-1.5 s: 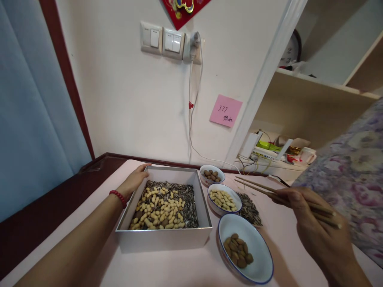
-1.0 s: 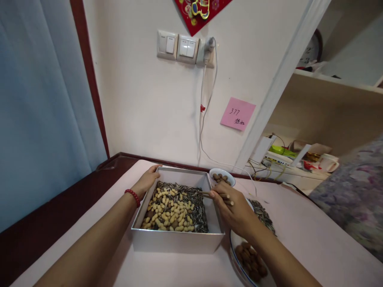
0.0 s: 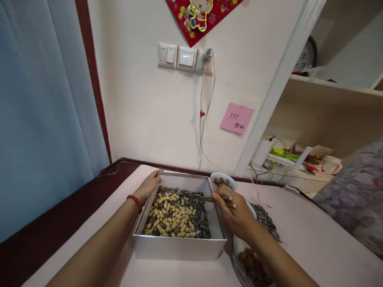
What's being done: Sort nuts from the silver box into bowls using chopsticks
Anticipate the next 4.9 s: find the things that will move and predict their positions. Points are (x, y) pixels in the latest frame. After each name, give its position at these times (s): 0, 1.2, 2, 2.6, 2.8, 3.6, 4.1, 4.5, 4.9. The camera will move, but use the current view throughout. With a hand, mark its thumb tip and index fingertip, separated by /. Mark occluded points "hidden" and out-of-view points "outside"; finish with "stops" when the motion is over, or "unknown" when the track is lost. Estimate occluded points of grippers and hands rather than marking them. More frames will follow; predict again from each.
pair of wooden chopsticks: (212, 200) (229, 203) (258, 206) (203, 197) (204, 198) (313, 217) (212, 195) (206, 190) (214, 196)
right hand: (214, 193)/(218, 206) (229, 199)/(230, 211) (261, 201)/(251, 205) (202, 194)/(204, 202) (203, 194)/(207, 204) (314, 214)/(303, 213) (213, 190)/(215, 200) (203, 185)/(206, 194) (213, 186)/(214, 197)

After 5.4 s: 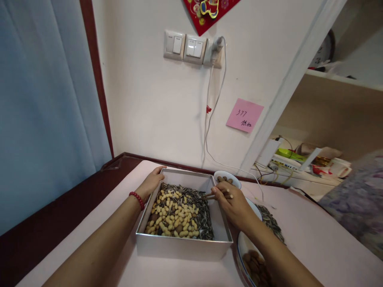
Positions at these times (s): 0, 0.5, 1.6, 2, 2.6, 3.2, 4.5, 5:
pair of wooden chopsticks: (214, 196) (226, 199) (227, 204) (219, 201) (343, 224) (223, 202) (322, 219) (219, 198)
right hand: (213, 187)/(217, 198) (227, 189)/(227, 202) (225, 198)/(228, 212) (216, 194)/(221, 207) (348, 219)/(329, 216) (220, 195)/(225, 209) (324, 215)/(309, 210) (219, 191)/(223, 205)

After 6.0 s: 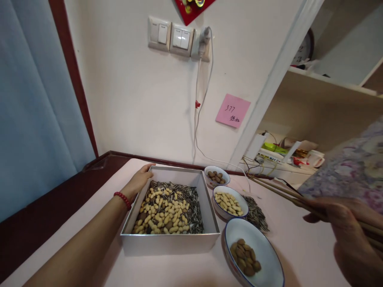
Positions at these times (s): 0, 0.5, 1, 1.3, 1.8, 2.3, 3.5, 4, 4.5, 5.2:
pair of wooden chopsticks: (311, 206) (245, 204) (199, 198) (204, 199) (320, 218) (268, 215) (215, 214) (218, 214) (314, 218) (210, 208)
right hand: (326, 205)/(310, 202) (248, 200)/(239, 203) (198, 190)/(201, 202) (203, 191)/(207, 205) (340, 220)/(318, 217) (272, 210)/(259, 209) (213, 208)/(215, 224) (216, 207)/(220, 225) (321, 213)/(308, 212) (208, 203)/(211, 218)

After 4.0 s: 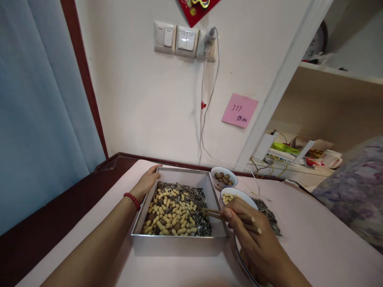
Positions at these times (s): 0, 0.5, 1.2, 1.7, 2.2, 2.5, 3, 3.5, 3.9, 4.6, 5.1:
pair of wooden chopsticks: (228, 217) (334, 224) (219, 210) (225, 210) (334, 224) (298, 222) (220, 205) (222, 204) (318, 216) (222, 204) (213, 199)
right hand: (226, 209)/(230, 228) (343, 219)/(327, 217) (217, 205)/(221, 221) (224, 203)/(228, 221) (341, 225)/(327, 218) (307, 218)/(290, 215) (218, 199)/(222, 212) (220, 196)/(225, 212) (342, 218)/(319, 215) (223, 198)/(223, 211) (211, 193)/(215, 206)

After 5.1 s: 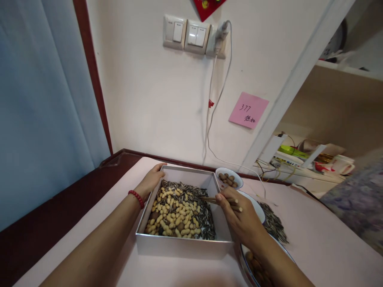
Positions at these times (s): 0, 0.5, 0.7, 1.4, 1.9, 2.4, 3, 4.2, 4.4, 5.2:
pair of wooden chopsticks: (219, 201) (216, 200) (220, 201) (214, 198) (249, 212) (359, 247) (227, 201) hidden hidden (212, 188)
right hand: (218, 195)/(221, 208) (214, 194)/(216, 205) (218, 195)/(221, 208) (214, 192)/(215, 203) (251, 208)/(247, 220) (364, 246)/(345, 241) (226, 195)/(228, 209) unknown

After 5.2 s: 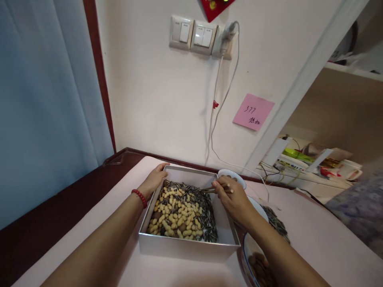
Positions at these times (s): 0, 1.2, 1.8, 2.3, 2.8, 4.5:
pair of wooden chopsticks: (215, 189) hidden (218, 193) (246, 205) outside hidden

